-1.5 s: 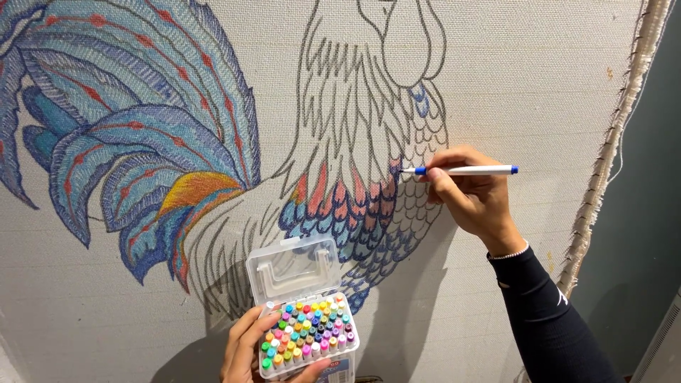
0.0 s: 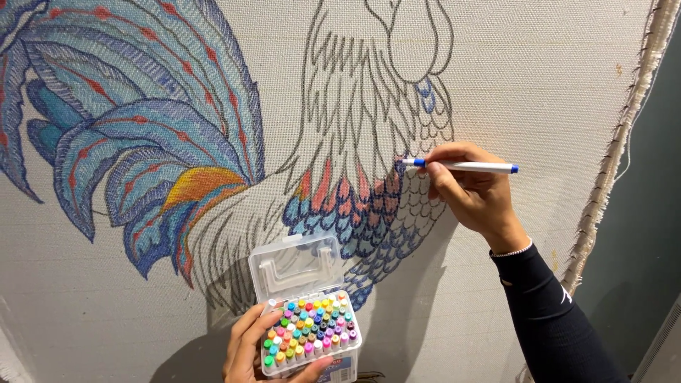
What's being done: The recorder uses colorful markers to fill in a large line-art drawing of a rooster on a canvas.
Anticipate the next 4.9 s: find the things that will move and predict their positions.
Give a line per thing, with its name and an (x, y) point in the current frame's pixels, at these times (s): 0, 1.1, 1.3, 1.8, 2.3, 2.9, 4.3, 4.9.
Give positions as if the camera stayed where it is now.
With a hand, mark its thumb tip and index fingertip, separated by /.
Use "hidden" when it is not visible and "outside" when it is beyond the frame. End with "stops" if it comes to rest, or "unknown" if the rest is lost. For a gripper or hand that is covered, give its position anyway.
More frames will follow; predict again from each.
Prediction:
dark blue marker: (464, 166) (466, 164) (468, 163) (471, 160) (464, 162) (467, 153) (461, 146) (460, 148)
right hand: (433, 168)/(429, 158) (438, 164)/(434, 157) (439, 163)/(435, 156) (442, 161)/(438, 154) (434, 164)/(430, 155) (437, 155)/(433, 147) (429, 148)/(425, 139) (429, 151)/(424, 144)

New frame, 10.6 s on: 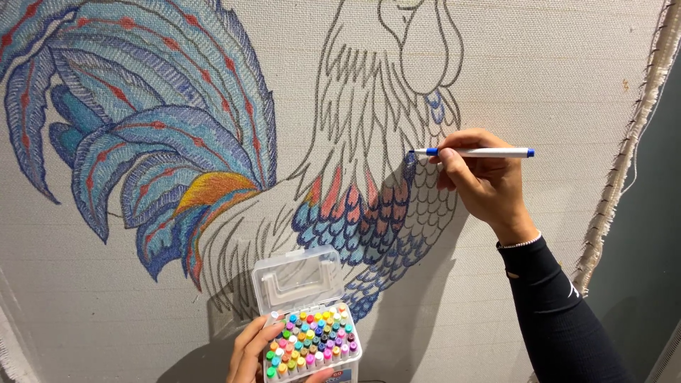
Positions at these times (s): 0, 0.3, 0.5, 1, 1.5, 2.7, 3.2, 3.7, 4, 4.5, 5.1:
clear plastic case of markers: (310, 328) (310, 328) (312, 324) (319, 321) (320, 324) (331, 335) (354, 332) (369, 337) (368, 328) (372, 315) (379, 322)
dark blue marker: (476, 152) (476, 155) (475, 160) (342, 265) (319, 277) (304, 320) (358, 290) (420, 275) (415, 263) (405, 272) (348, 278)
translucent cap of dark blue marker: (275, 314) (274, 315) (276, 310) (286, 302) (283, 309) hidden (334, 284) (389, 260) (373, 254) (365, 289) (341, 300)
left hand: (326, 367)/(278, 325) (326, 368)/(280, 325) (329, 365)/(280, 320) (338, 364)/(286, 311) (339, 368)/(290, 315) (338, 377)/(300, 321) (365, 382)/(315, 315) outside/(331, 313) (384, 374)/(332, 302) (391, 364)/(336, 296) (395, 368)/(341, 294)
right hand: (446, 155)/(442, 148) (448, 153)/(444, 147) (444, 162)/(441, 159) (329, 275)/(318, 277) (309, 295)/(309, 289) (320, 330)/(268, 306) (360, 304)/(319, 278) (404, 279)/(376, 247) (419, 278)/(403, 254) (417, 284)/(407, 273) (347, 284)/(345, 256)

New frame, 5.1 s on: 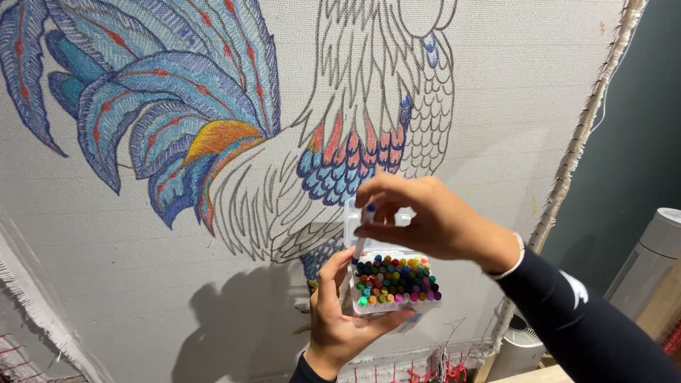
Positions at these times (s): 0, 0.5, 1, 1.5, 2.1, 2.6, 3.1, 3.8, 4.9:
clear plastic case of markers: (392, 272) (384, 266) (383, 266) (385, 271) (381, 267) (381, 266) (378, 269) (372, 274) (370, 275)
dark blue marker: (364, 231) (347, 255) (345, 258) (351, 258) (344, 256) (344, 256) (340, 259) (333, 266) (333, 269)
light blue marker: hidden hidden (392, 201) (383, 237) (402, 207) (415, 199) (479, 144) (495, 72) (491, 76)
translucent cap of light blue marker: hidden hidden (348, 212) (354, 242) (367, 222) (370, 227) (373, 233) (369, 237) (368, 239)
left hand: (409, 314)/(351, 249) (403, 309)/(340, 242) (401, 309)/(338, 245) (404, 309)/(343, 244) (400, 307)/(337, 239) (401, 307)/(337, 238) (396, 311)/(334, 243) (388, 315)/(327, 254) (385, 314)/(327, 254)
right hand: (363, 236)/(359, 210) (384, 259)/(369, 251) (429, 204)/(418, 194) (387, 249)/(370, 230) (379, 230)/(376, 216) (375, 234)/(378, 208) (481, 139)/(462, 113) (465, 78)/(457, 74) (461, 85)/(453, 81)

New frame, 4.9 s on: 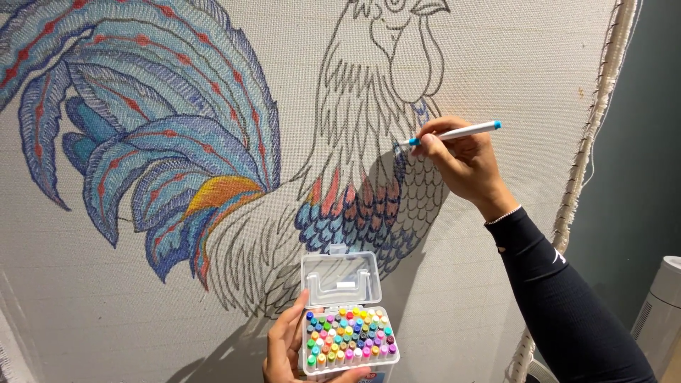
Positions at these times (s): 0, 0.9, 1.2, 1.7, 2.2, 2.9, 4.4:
light blue marker: (451, 134) (453, 139) (453, 138) (451, 135) (451, 139) (452, 140) (481, 95)
left hand: (361, 365)/(304, 301) (359, 364)/(301, 302) (360, 364)/(302, 300) (361, 364)/(303, 300) (360, 364)/(302, 298) (359, 362)/(301, 300) (305, 339)/(298, 314)
right hand: (425, 141)/(418, 138) (426, 145)/(419, 142) (426, 143)/(419, 139) (425, 140)/(418, 136) (424, 146)/(417, 142) (424, 146)/(418, 143) (453, 101)/(450, 95)

